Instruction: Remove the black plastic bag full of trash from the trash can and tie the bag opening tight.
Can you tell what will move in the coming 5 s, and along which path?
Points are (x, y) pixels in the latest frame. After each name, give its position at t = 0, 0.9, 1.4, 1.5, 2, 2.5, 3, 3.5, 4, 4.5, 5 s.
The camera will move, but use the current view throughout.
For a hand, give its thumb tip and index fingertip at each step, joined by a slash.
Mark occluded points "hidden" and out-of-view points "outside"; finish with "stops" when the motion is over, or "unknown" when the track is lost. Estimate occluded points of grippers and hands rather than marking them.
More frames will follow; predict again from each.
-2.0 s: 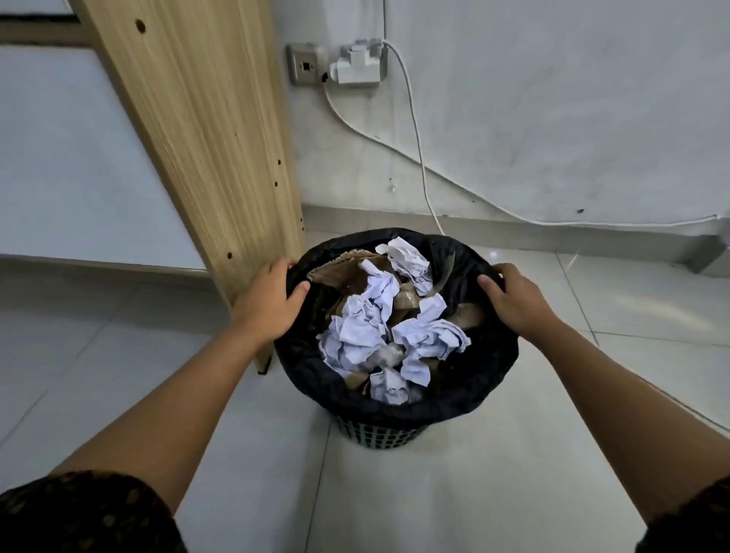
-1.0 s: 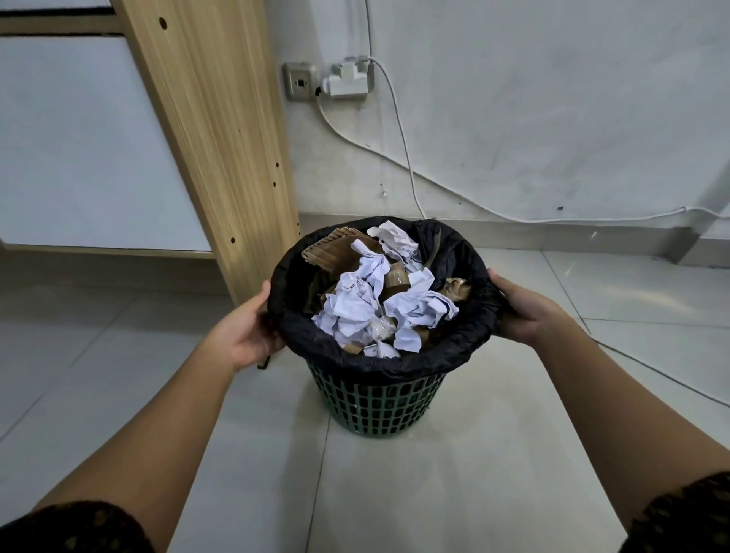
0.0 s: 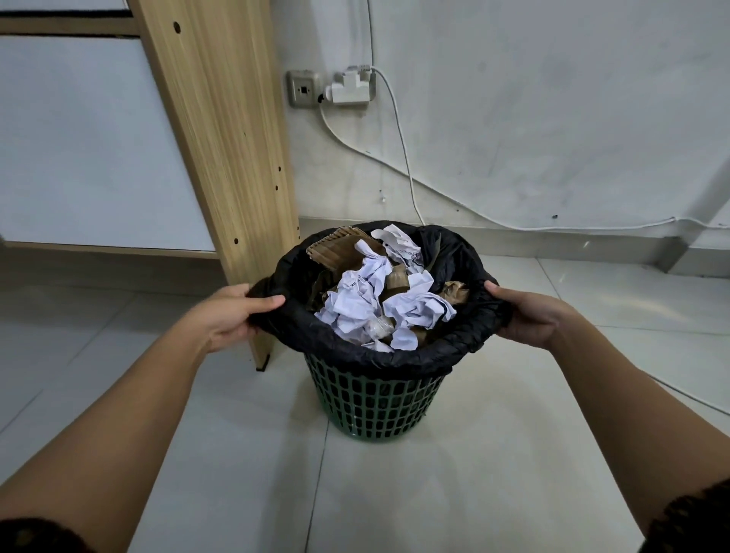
black plastic trash bag: (382, 301) (390, 313) (388, 314) (387, 316) (387, 315) (388, 307) (380, 301) (375, 313) (381, 340) (376, 298) (376, 288)
left hand: (285, 302)/(287, 295) (287, 269)/(285, 291) (303, 234)/(288, 261) (297, 232)/(291, 249) (297, 212)/(300, 198) (316, 207)/(320, 198) (289, 207)/(268, 232) (269, 280)/(258, 278) (268, 339)/(263, 339) (203, 270)/(181, 257) (213, 232)/(217, 230)
right hand: (479, 287)/(471, 290) (492, 275)/(487, 293) (471, 253)/(472, 272) (473, 249)/(469, 245) (465, 215)/(453, 197) (441, 210)/(428, 196) (466, 209)/(489, 224) (498, 277)/(500, 267) (491, 334)/(500, 344) (520, 283)/(512, 278) (538, 234)/(560, 215)

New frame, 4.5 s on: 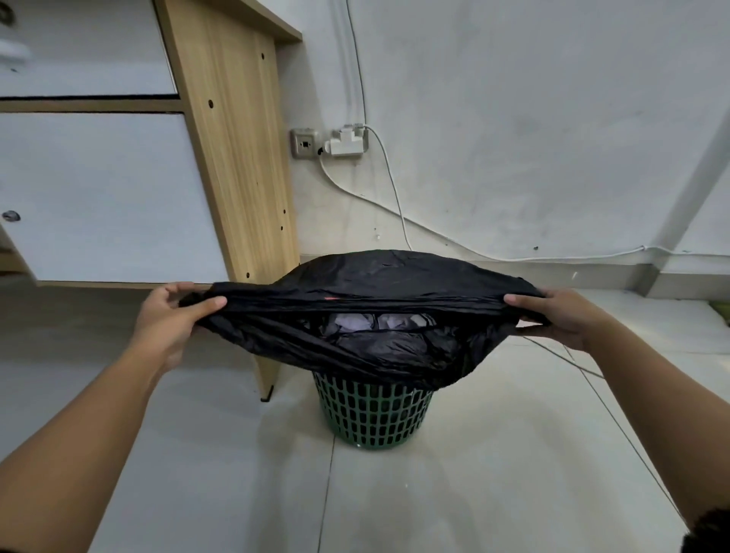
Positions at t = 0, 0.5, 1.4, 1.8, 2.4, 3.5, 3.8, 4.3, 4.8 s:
black plastic trash bag: (376, 319) (376, 311) (379, 317) (376, 301) (382, 299) (377, 296) (379, 295) (380, 307) (383, 311)
left hand: (224, 299)/(204, 288) (234, 265)/(239, 263) (282, 292)/(282, 278) (246, 250)/(261, 248) (295, 271)/(277, 254) (293, 234)/(304, 240) (284, 239)/(308, 236) (329, 259)/(346, 267) (331, 246)/(351, 270)
right hand: (501, 302)/(496, 299) (513, 260)/(530, 243) (503, 282)/(504, 277) (510, 273)/(514, 274) (514, 239)/(506, 240) (454, 248)/(458, 246) (461, 235)/(459, 237) (423, 276)/(420, 264) (424, 243)/(412, 269)

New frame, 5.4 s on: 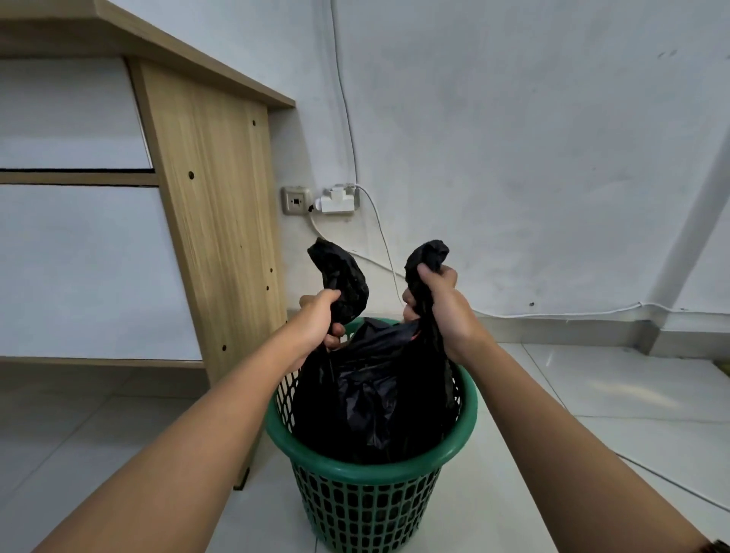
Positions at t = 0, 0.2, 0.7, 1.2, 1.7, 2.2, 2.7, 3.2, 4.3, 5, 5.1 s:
black plastic trash bag: (372, 390) (372, 390) (371, 387) (374, 392) (378, 394) (378, 397) (380, 391) (380, 390) (376, 399) (380, 409) (380, 407)
left hand: (336, 294)/(336, 308) (337, 292)/(328, 303) (365, 322)/(352, 325) (362, 338)/(353, 319) (359, 332)/(359, 319) (356, 320)/(360, 313) (342, 315)/(345, 319) (341, 316)/(345, 323) (368, 348)/(346, 329) (359, 342)/(355, 335) (358, 343)/(353, 336)
right hand: (417, 268)/(418, 278) (414, 269)/(406, 283) (373, 280)/(365, 279) (367, 296)/(378, 291) (363, 305)/(358, 299) (364, 308)/(366, 336) (403, 308)/(389, 316) (402, 310)/(398, 309) (372, 309)/(385, 308) (371, 346)/(369, 338) (376, 336)/(370, 327)

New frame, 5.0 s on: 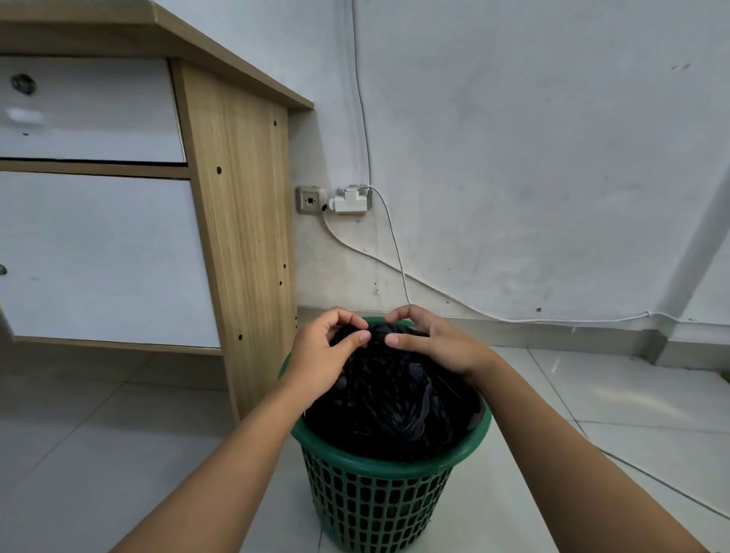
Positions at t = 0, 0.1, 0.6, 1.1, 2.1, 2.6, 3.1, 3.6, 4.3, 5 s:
black plastic trash bag: (392, 397) (392, 395) (391, 393) (394, 387) (396, 389) (393, 390) (390, 396) (392, 394) (386, 405) (382, 411)
left hand: (375, 332)/(370, 325) (374, 333)/(369, 327) (382, 341)/(380, 339) (335, 319)/(344, 327) (310, 309)/(329, 327) (322, 308)/(341, 321) (270, 340)/(283, 353) (313, 350)/(321, 346) (387, 340)/(358, 344) (382, 379)/(355, 366)
right hand: (385, 337)/(383, 330) (390, 328)/(384, 320) (395, 314)/(388, 320) (413, 326)/(411, 323) (462, 311)/(445, 318) (439, 300)/(432, 300) (458, 341)/(454, 340) (446, 323)/(433, 318) (392, 356)/(412, 324) (391, 373)/(402, 359)

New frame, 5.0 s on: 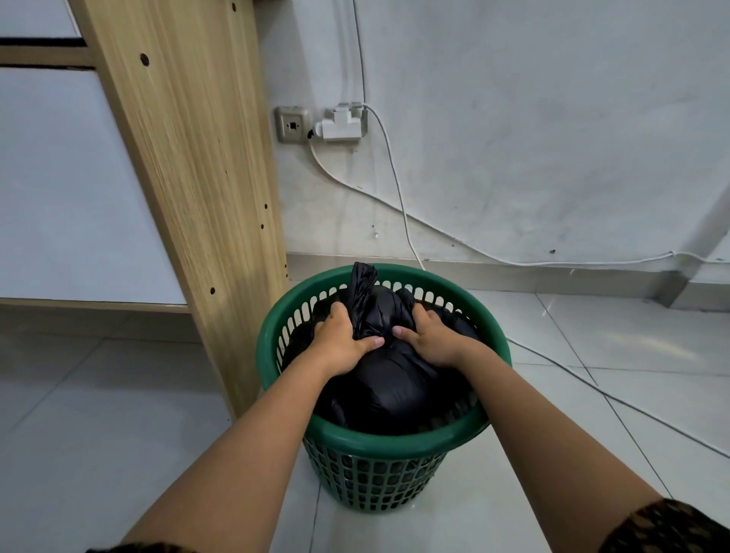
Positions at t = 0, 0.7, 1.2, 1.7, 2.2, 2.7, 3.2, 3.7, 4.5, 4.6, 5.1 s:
black plastic trash bag: (382, 371) (389, 358) (395, 363) (391, 368) (393, 370) (394, 374) (394, 360) (397, 365) (407, 370) stops
left hand: (382, 336)/(350, 321) (328, 260)/(345, 268) (383, 281)/(381, 277) (377, 306)/(373, 291) (377, 294)/(371, 291) (383, 316)/(384, 309) (325, 287)/(333, 299) (299, 269)/(333, 276) (429, 359)/(405, 272) (425, 363)/(406, 277) (399, 350)/(393, 330)
right hand: (392, 328)/(405, 312) (442, 244)/(454, 223) (395, 255)/(388, 249) (391, 289)/(391, 297) (387, 295)/(390, 319) (390, 287)/(378, 303) (435, 283)/(433, 277) (448, 281)/(454, 270) (420, 309)/(409, 297) (429, 312)/(401, 302) (471, 307)/(466, 295)

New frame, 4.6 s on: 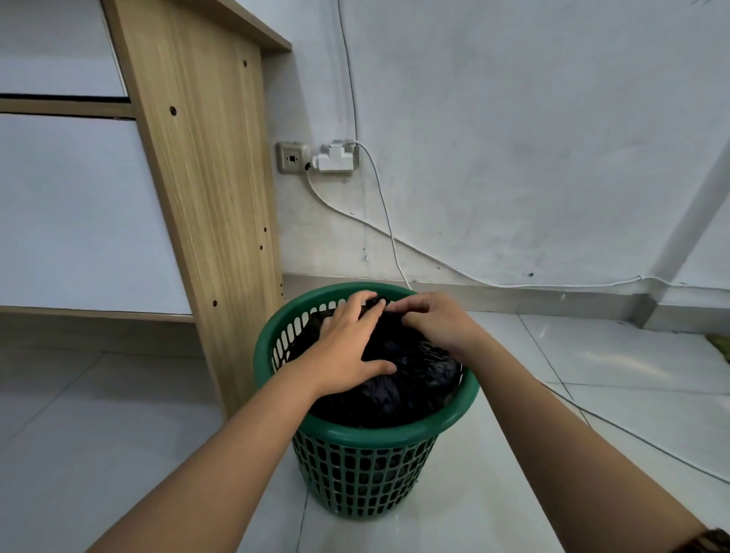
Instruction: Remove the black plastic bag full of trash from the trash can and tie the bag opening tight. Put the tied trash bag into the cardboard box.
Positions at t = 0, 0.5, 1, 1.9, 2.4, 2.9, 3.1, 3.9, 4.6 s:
black plastic trash bag: (386, 372) (386, 369) (381, 372) (367, 320) (359, 75) hidden hidden hidden hidden
left hand: (401, 365)/(386, 291) (380, 356)/(376, 339) (385, 352)/(392, 337) (342, 209)/(327, 230) outside outside unknown
right hand: (406, 322)/(381, 312) (444, 319)/(442, 309) (471, 324)/(454, 338) (470, 324)/(459, 343) (474, 76)/(465, 120) outside unknown

